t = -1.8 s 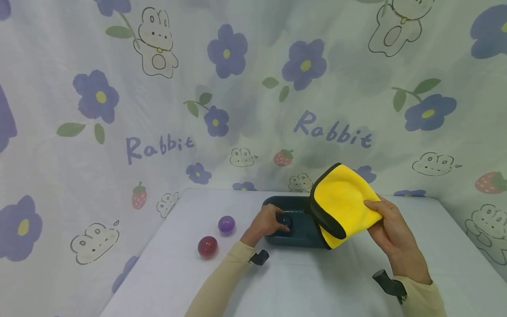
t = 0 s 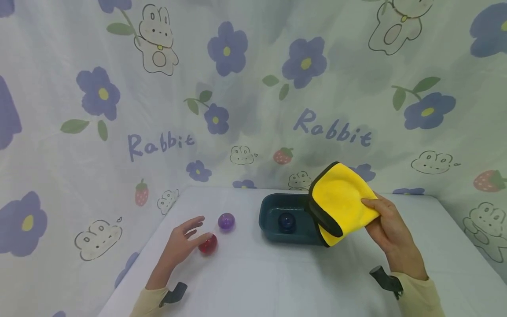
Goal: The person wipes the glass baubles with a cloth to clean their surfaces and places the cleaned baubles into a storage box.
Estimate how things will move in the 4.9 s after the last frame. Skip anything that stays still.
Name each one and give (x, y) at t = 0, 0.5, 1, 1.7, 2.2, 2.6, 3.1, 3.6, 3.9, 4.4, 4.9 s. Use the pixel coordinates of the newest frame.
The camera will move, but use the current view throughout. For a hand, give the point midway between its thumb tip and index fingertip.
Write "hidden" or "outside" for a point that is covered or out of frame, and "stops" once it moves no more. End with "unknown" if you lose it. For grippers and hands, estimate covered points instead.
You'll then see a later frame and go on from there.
red glass bauble: (208, 244) (208, 244) (208, 242) (218, 240) (232, 232) (241, 223) (264, 212) (285, 208) (290, 211) stops
yellow cloth with black trim: (340, 202) (339, 202) (337, 204) (335, 205) (332, 207) (331, 206) (330, 208) (323, 212) (319, 213) (309, 215) (308, 216)
left hand: (198, 227) (197, 242) (199, 245) (211, 241) (224, 233) (234, 223) (256, 213) (279, 208) (285, 212) (291, 216) (290, 215)
right hand: (351, 193) (351, 193) (347, 193) (345, 194) (342, 196) (340, 196) (338, 196) (329, 201) (322, 203) (300, 212) (300, 212)

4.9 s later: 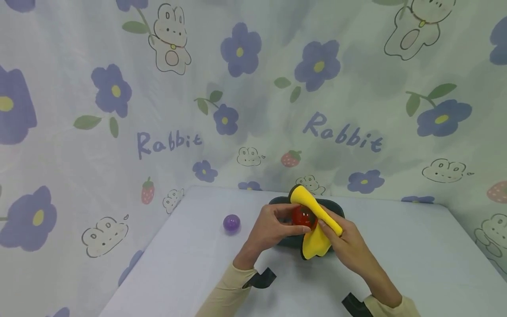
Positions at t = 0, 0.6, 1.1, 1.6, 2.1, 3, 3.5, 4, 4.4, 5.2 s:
red glass bauble: (303, 217) (300, 213) (297, 216) (301, 223) (311, 227) (307, 218) (306, 216) (304, 221) (310, 228) (312, 227)
yellow cloth with black trim: (318, 220) (317, 220) (315, 218) (312, 218) (324, 225) (324, 228) (322, 226) (320, 221) (318, 220) (327, 229)
left hand: (299, 218) (296, 212) (299, 220) (304, 229) (306, 228) (303, 217) (301, 215) (304, 223) (310, 233) (309, 228)

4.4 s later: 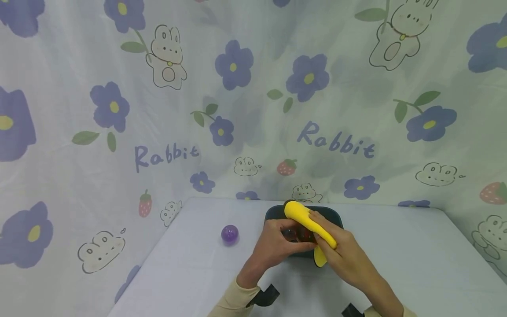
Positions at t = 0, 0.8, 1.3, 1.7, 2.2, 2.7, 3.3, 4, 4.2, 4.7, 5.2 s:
red glass bauble: (305, 234) (307, 233) (304, 226) (304, 225) (301, 227) (305, 235) (310, 236) (305, 226) (304, 224) (301, 225) (308, 234)
yellow cloth with black trim: (313, 225) (322, 234) (321, 234) (321, 234) (318, 231) (312, 228) (325, 236) (322, 236) (321, 235) (319, 232) (317, 228)
left hand: (305, 239) (304, 234) (299, 225) (300, 222) (299, 227) (305, 239) (306, 237) (299, 223) (298, 221) (298, 224) (306, 237)

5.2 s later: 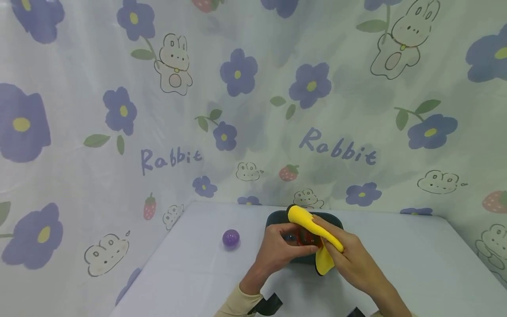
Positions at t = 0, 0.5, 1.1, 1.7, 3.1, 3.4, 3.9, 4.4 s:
red glass bauble: (310, 238) (311, 239) (309, 234) (303, 226) (308, 239) (309, 241) (307, 236) (305, 230)
left hand: (307, 241) (308, 240) (304, 233) (299, 224) (306, 242) (307, 241) (304, 235) (300, 229)

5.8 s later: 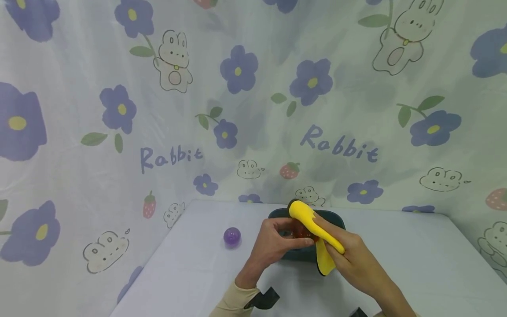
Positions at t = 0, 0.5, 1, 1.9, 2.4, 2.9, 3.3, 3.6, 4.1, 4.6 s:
red glass bauble: (303, 232) (309, 238) (309, 235) (303, 227) (301, 229) (304, 236) (307, 240) (310, 245) (307, 239) (305, 234)
yellow cloth with black trim: (318, 232) (322, 235) (326, 239) (321, 241) (320, 238) (317, 234) (319, 237) (324, 240) stops
left hand: (301, 236) (308, 241) (305, 234) (298, 224) (297, 227) (302, 240) (305, 243) (308, 242) (304, 236) (301, 229)

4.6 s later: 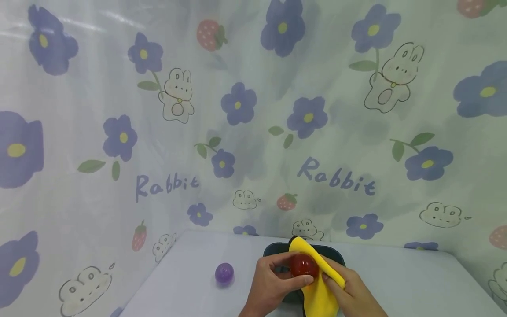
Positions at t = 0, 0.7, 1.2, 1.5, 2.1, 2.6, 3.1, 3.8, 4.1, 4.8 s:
red glass bauble: (303, 268) (301, 268) (308, 283) (311, 286) (310, 279) (306, 269) (302, 267) (309, 279) (313, 284) (310, 277)
left hand: (300, 262) (299, 266) (308, 286) (311, 283) (307, 272) (302, 263) (299, 263) (309, 281) (312, 282) (307, 273)

